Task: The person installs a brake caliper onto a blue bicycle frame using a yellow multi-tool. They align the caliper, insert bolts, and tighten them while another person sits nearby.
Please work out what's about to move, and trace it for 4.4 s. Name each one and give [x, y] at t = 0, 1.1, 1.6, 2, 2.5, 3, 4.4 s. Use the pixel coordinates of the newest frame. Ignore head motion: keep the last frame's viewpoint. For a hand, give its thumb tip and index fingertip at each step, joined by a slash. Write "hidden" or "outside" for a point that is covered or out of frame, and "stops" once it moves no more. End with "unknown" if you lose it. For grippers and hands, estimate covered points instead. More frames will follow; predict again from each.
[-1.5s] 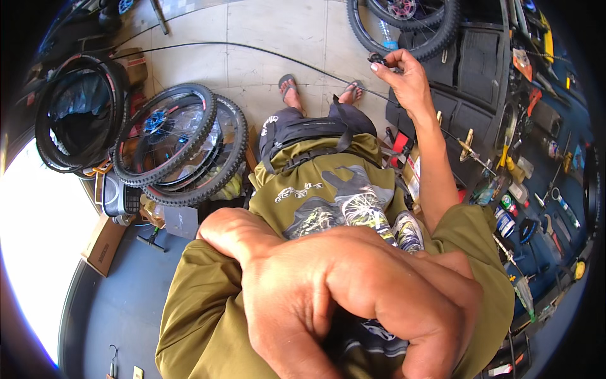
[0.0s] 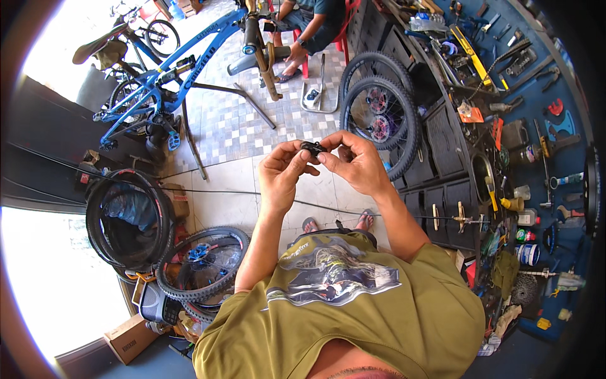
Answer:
dark brake pad: [312, 148] [293, 146] [311, 169] hidden hidden hidden hidden
dark brake pad: [312, 148] [293, 146] [311, 169] hidden hidden hidden hidden
thin metal pad spring clip: hidden hidden [348, 159] [348, 167] [336, 154] stops
left hand: [304, 152]/[305, 146] [292, 146]/[289, 141] [308, 153]/[313, 150] [341, 174]/[342, 159] [330, 155]/[328, 153] [329, 159]/[328, 159] [328, 146]/[330, 150]
right hand: [321, 159]/[322, 149] [336, 148]/[329, 119] [349, 146]/[343, 125] [343, 153]/[335, 136] [341, 165]/[343, 153] [335, 171]/[339, 162] [336, 162]/[341, 150]

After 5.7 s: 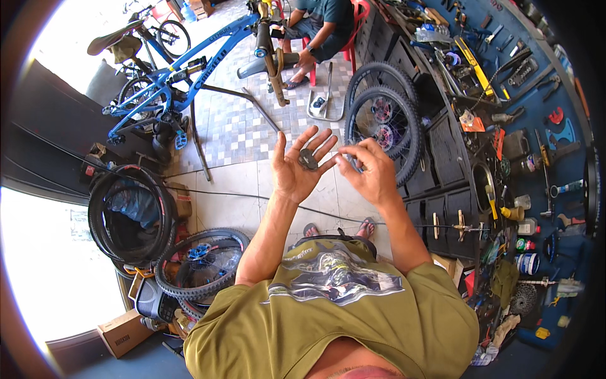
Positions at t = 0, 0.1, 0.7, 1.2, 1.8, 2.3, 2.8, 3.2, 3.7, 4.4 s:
dark brake pad: [308, 157] [308, 159] [310, 160] [323, 157] [329, 164] [325, 160] [317, 159] [315, 145] [315, 142] [320, 150]
thin metal pad spring clip: [343, 154] [328, 163] hidden hidden hidden hidden [347, 153] [349, 131] [343, 134] [326, 139]
left hand: [277, 133]/[314, 129] [277, 134]/[314, 128] [280, 138]/[316, 131] [304, 145]/[324, 139] [324, 175]/[327, 151] [319, 169]/[323, 146] [313, 169]/[315, 145] [311, 156]/[311, 132] [314, 151]/[311, 129] [321, 164]/[316, 136]
right hand: [340, 163]/[343, 152] [328, 173]/[333, 158] [320, 175]/[325, 162] [332, 159]/[330, 161] [344, 155]/[337, 171] [344, 166]/[335, 171] [360, 157]/[354, 150] [356, 139]/[353, 133] [351, 143]/[349, 134] [329, 144]/[328, 135]

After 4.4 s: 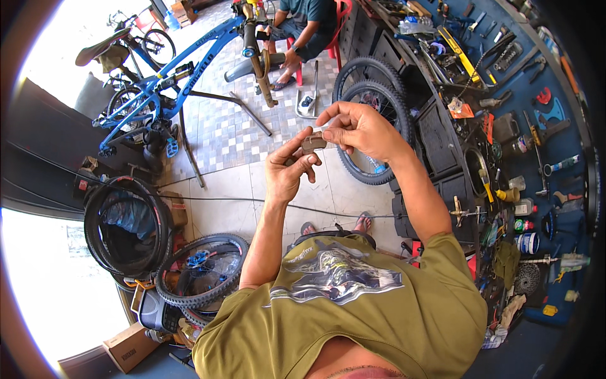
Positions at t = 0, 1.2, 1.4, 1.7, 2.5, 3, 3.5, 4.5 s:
dark brake pad: [313, 143] [315, 151] [313, 154] [311, 154] [304, 150] [292, 132] [297, 136] [310, 146]
dark brake pad: hidden hidden hidden hidden hidden [294, 162] [297, 165] [324, 129]
thin metal pad spring clip: [319, 131] [319, 137] [317, 139] [316, 138] hidden hidden hidden [311, 141]
left hand: [315, 157]/[308, 130] [314, 164]/[309, 136] [312, 167]/[308, 139] [309, 168]/[305, 139] [300, 161]/[296, 139] [280, 142]/[285, 125] [286, 145]/[291, 129] [305, 153]/[305, 134]
right hand: [323, 135]/[320, 127] [319, 142]/[319, 127] [318, 144]/[317, 129] [314, 147]/[315, 131] [322, 123]/[322, 115] [310, 164]/[306, 159] [310, 159]/[306, 163] [337, 123]/[331, 126]

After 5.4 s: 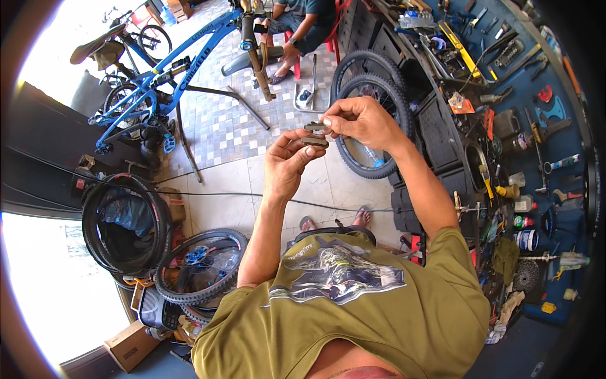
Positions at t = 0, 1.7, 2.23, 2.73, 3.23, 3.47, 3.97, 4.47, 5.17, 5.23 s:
dark brake pad: [314, 142] [314, 141] [312, 142] [307, 142] [305, 139] [307, 138] [307, 135] [304, 137] [301, 141] [300, 141]
dark brake pad: [317, 127] [314, 130] [314, 131] [309, 134] [305, 135] [307, 136] [306, 133] [304, 136] [301, 139] [300, 139]
left hand: [310, 148]/[307, 132] [309, 145]/[305, 135] [308, 146]/[304, 131] [303, 148]/[299, 132] [301, 146]/[298, 135] [302, 144]/[299, 137] [298, 136]/[299, 134] [285, 129]/[299, 137] [293, 137]/[293, 138] [291, 136]/[292, 138]
right hand: [328, 123]/[324, 124] [324, 127]/[321, 128] [323, 129]/[321, 128] [322, 146]/[316, 132] [314, 147]/[309, 130] [315, 147]/[310, 133] [315, 138]/[311, 134] [313, 134]/[313, 136] [306, 139]/[308, 139] [304, 139]/[307, 140]

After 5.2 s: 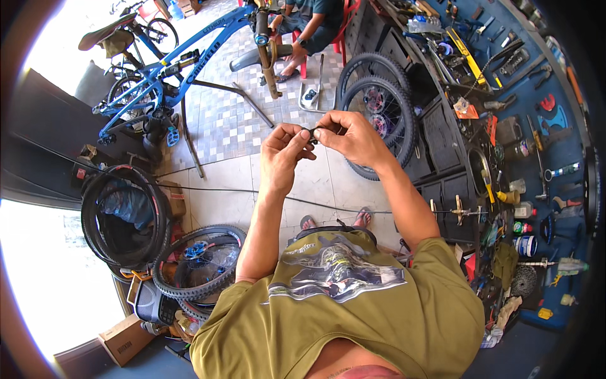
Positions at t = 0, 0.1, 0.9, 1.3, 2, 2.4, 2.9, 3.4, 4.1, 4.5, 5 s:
dark brake pad: [312, 136] [311, 137] [300, 137] [302, 136] [256, 151] [184, 156] [131, 145] [111, 146] [97, 133] [99, 115] [105, 113]
dark brake pad: [312, 135] [310, 135] [300, 135] [302, 134] [255, 149] [183, 155] [130, 145] [111, 145] [96, 133] [99, 114] [105, 112]
left hand: [304, 132]/[304, 133] [302, 132]/[302, 134] [292, 134]/[292, 137] [297, 137]/[296, 137] [254, 151]/[252, 147] [179, 160]/[180, 158] [127, 148]/[128, 149] [108, 148]/[109, 148] [96, 133]/[95, 132] [98, 116]/[96, 116] [103, 118]/[101, 112]
right hand: [317, 135]/[319, 135] [315, 135]/[318, 136] [306, 135]/[308, 136] [310, 138]/[313, 135] [261, 148]/[264, 145] [188, 157]/[188, 154] [132, 144]/[134, 146] [112, 142]/[110, 137] [101, 135]/[94, 126] [100, 117]/[100, 113] [106, 116]/[108, 111]

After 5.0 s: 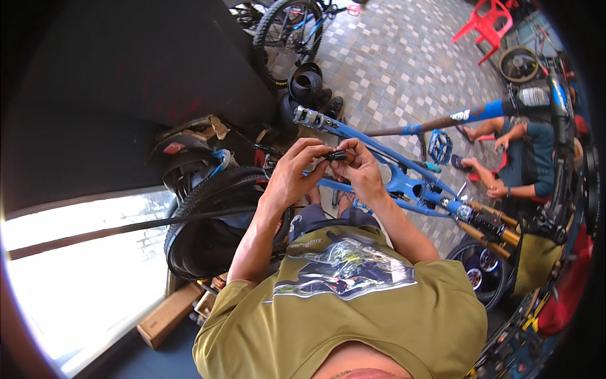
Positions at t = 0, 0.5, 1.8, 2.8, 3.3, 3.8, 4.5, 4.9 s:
dark brake pad: [335, 156] [309, 155] hidden hidden hidden hidden hidden hidden
dark brake pad: [335, 153] [309, 154] hidden hidden hidden hidden hidden hidden
left hand: [323, 164]/[328, 149] [297, 158]/[302, 148] [295, 129]/[295, 122] [294, 132]/[294, 125] [296, 133]/[297, 126] [294, 132]/[293, 126] [291, 134]/[288, 123] [295, 134]/[294, 124]
right hand: [334, 164]/[339, 150] [316, 164]/[319, 149] [331, 155]/[333, 149] [309, 137]/[300, 135] [318, 136]/[309, 132] stops

